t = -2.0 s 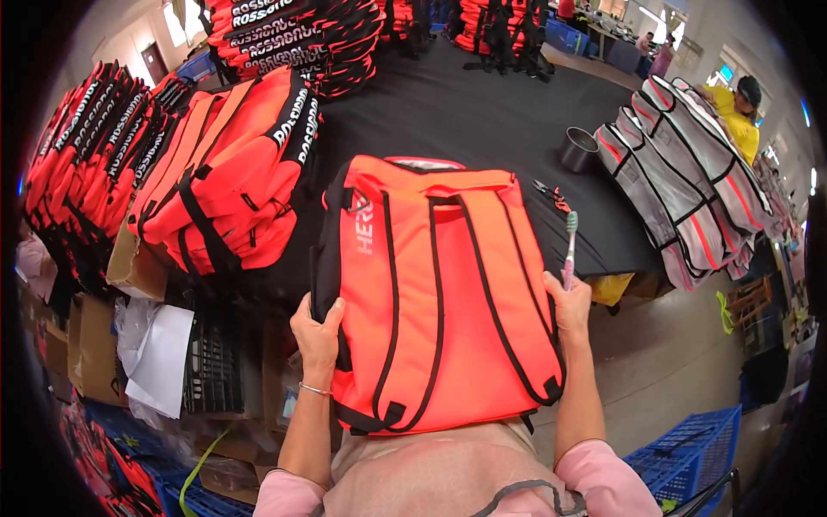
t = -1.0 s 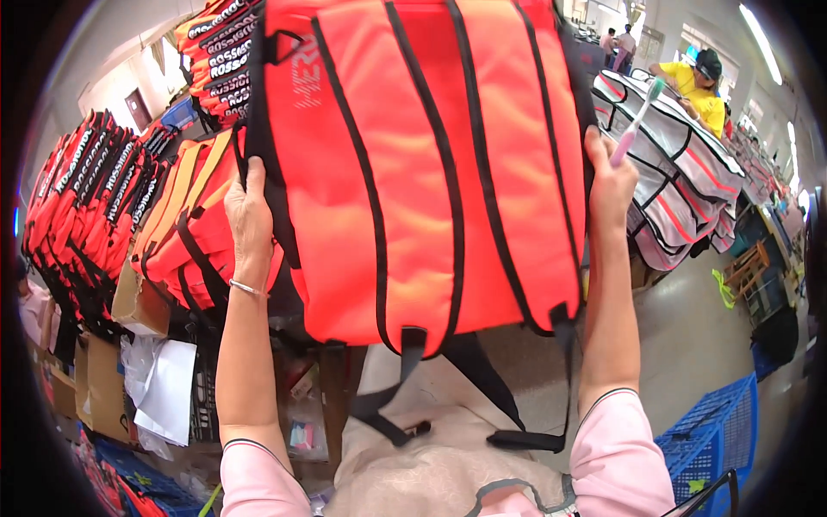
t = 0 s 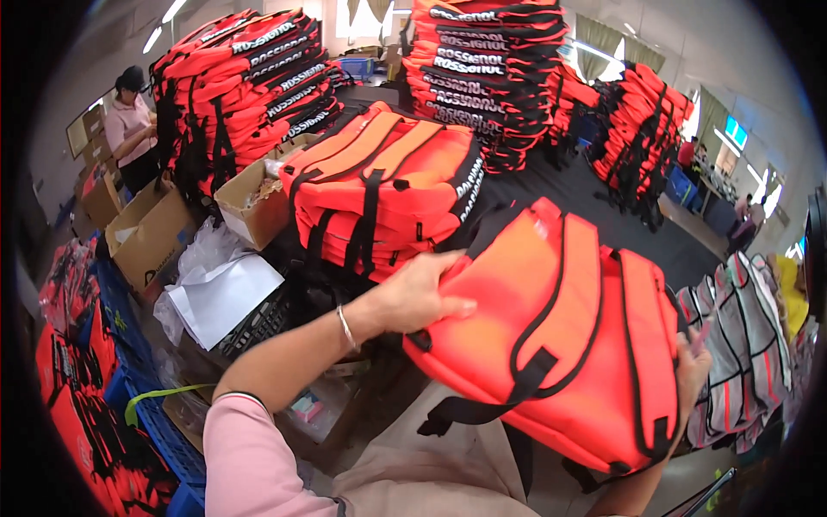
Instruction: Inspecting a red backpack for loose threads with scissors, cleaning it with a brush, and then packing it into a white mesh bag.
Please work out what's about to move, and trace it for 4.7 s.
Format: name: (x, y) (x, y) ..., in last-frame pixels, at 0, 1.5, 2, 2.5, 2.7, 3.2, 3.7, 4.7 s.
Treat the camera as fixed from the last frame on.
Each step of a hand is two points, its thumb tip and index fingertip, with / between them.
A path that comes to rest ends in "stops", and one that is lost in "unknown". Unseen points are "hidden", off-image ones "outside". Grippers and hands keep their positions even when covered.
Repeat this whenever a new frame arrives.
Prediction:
red backpack with black trim: (556, 333) (373, 143) stops
toothbrush: (699, 339) (516, 178) (778, 322) (793, 328) hidden hidden (795, 252) (626, 418)
pink and white bag with black trim: (762, 323) (762, 323) (755, 321) (770, 321) (790, 312) (782, 275) (614, 225) (517, 356)
right hand: (679, 334)/(678, 326) (506, 203)/(508, 205) (771, 334)/(777, 327) (788, 355)/(787, 358) unknown

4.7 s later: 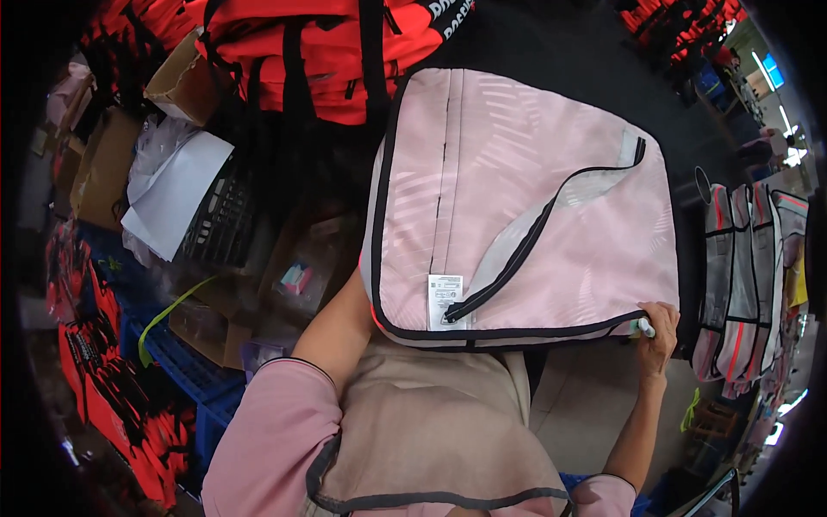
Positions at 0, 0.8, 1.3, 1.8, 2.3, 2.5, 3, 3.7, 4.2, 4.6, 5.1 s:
toothbrush: (643, 327) (632, 321) (631, 315) (636, 297) (686, 230) (687, 256) (707, 197) (703, 196) (697, 195) (695, 173) (589, 165)
pink and white bag with black trim: (523, 213) (529, 209) (527, 208) (551, 204) (519, 164) (523, 164) (556, 147) (577, 149) (588, 179) (600, 182) (539, 199)
left hand: (373, 185)/(427, 176) (416, 179)/(372, 147) (426, 176)/(392, 145) (385, 182)/(381, 166) (373, 175)/(383, 176) (376, 167)/(387, 173) (436, 148)/(452, 153) (476, 165)/(481, 166) (474, 235)/(480, 222) (520, 240)/(506, 237) (528, 111)/(531, 82)
right hand: (642, 318)/(644, 306) (641, 312)/(644, 299) (633, 308)/(637, 298) (652, 282)/(665, 271) (671, 242)/(672, 239) (676, 265)/(678, 264) (714, 211)/(713, 210) (712, 208)/(709, 207) (703, 207)/(701, 209) (689, 190)/(686, 182) (583, 195)/(585, 184)

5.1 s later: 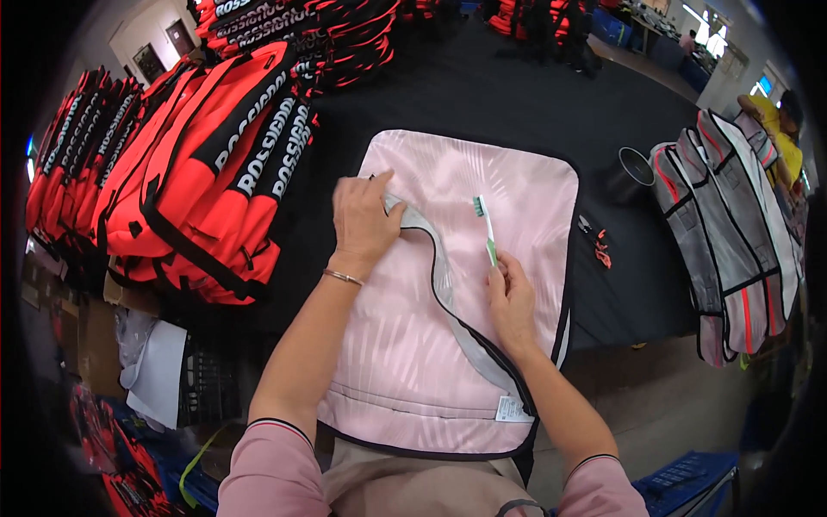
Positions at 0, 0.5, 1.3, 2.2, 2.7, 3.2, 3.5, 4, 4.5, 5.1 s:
toothbrush: (488, 233) (394, 223) (360, 232) (456, 319) (477, 378) (504, 395) (547, 398) (557, 396) (571, 381) (587, 374)
pink and white bag with black trim: (450, 295) (440, 307) (440, 302) (435, 307) (436, 321) (431, 325) (436, 323) (437, 326) (435, 314) (445, 314)
left hand: (400, 212)/(390, 179) (355, 252)/(349, 234) (351, 244)/(353, 237) (336, 253)/(333, 237) (406, 332)/(438, 326) (426, 372)/(443, 368) (432, 392)/(451, 389) (427, 389)/(447, 387) (361, 395)/(370, 381) (438, 447)/(490, 422)
right hand: (492, 270)/(493, 255) (430, 243)/(423, 226) (390, 239)/(379, 227) (477, 353)/(473, 322) (505, 423)/(498, 388) (536, 420)/(527, 396) (580, 422)/(569, 398) (589, 415)/(579, 395) (554, 399)/(551, 397) (551, 408)/(553, 406)

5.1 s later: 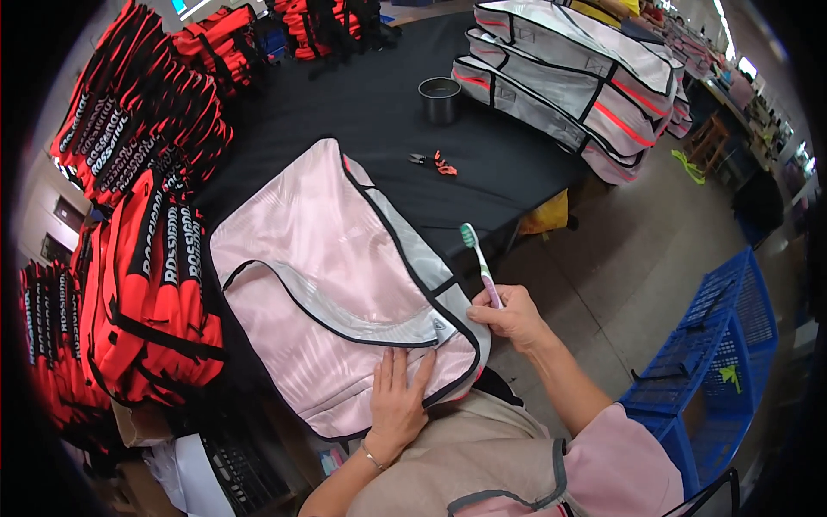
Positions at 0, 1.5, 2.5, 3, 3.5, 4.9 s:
toothbrush: (482, 265) (436, 166) (466, 164) (401, 206) (347, 201) (322, 237)
pink and white bag with black trim: (342, 291) (342, 272) (353, 251) (353, 258) (356, 273) (349, 265)
left hand: (414, 402)/(430, 353) (336, 389)/(339, 381) (263, 231)/(253, 200) (289, 218)/(289, 206) (284, 223)/(284, 202) (276, 224)/(282, 215)
right hand: (470, 310)/(476, 309) (429, 188)/(440, 180) (453, 218)/(449, 198) (406, 227)/(407, 223) (367, 218)/(359, 208) (350, 250)/(333, 232)

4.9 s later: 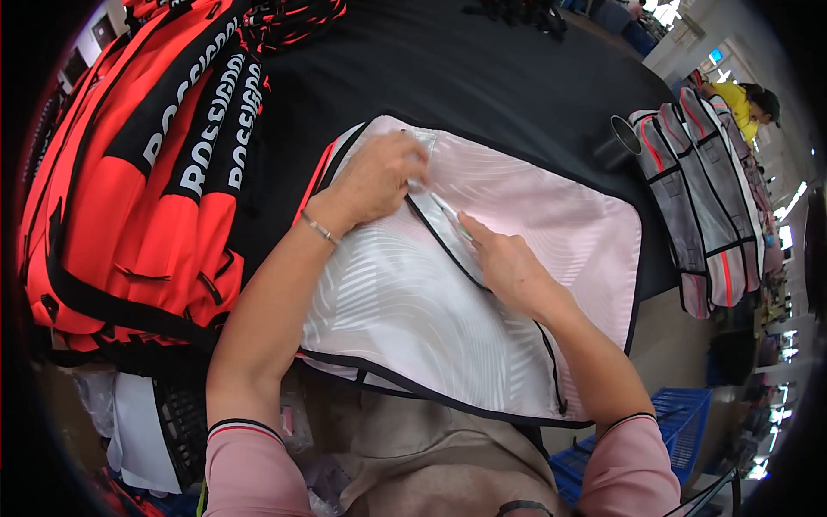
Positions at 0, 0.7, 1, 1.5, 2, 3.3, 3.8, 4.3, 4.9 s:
toothbrush: (452, 216) (447, 232) (466, 271) (512, 296) (512, 313) (550, 394) (541, 385) (544, 409) (543, 420)
pink and white bag with black trim: (476, 271) (475, 281) (469, 291) (471, 296) (472, 289) (516, 336) (498, 334) (472, 330) (473, 333)
left hand: (401, 164)/(417, 158) (386, 254)/(417, 249) (373, 266)/(396, 263) (372, 263)/(391, 260) (365, 260)/(385, 258) (475, 363)/(506, 330) (503, 425)/(524, 409) (481, 411)/(500, 408) (493, 413)/(502, 412)
right hand: (489, 255)/(466, 216) (494, 274)/(465, 238) (516, 299)/(482, 271) (556, 324)/(523, 293) (554, 349)/(526, 313) (570, 427)/(558, 394) (556, 427)/(554, 389) (558, 447)/(560, 412) (552, 462)/(558, 426)

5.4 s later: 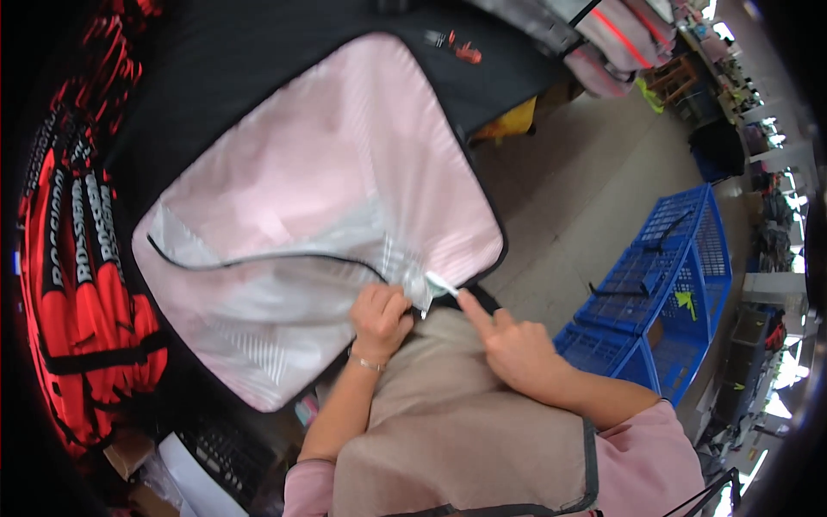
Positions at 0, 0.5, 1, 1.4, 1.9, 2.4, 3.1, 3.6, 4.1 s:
toothbrush: (448, 287) (436, 263) (522, 50) (474, 16) hidden hidden hidden (528, 37) (528, 37)
pink and white bag with black trim: (320, 222) (319, 216) (321, 208) (304, 233) (301, 225) (300, 239) (266, 218) (232, 195) (280, 181)
left hand: (401, 307)/(402, 304) (398, 297)/(399, 294) (356, 314)/(349, 308) (213, 381)/(202, 368) (242, 350)/(256, 334) (225, 339)/(255, 318) (220, 325)/(210, 311) (333, 353)/(328, 339) (275, 311)/(240, 276)
right hand: (494, 336)/(468, 288) (481, 306)/(455, 264) (536, 75)/(531, 58) (486, 36)/(483, 20) (205, 301)/(214, 280) (200, 319)/(230, 311) unknown

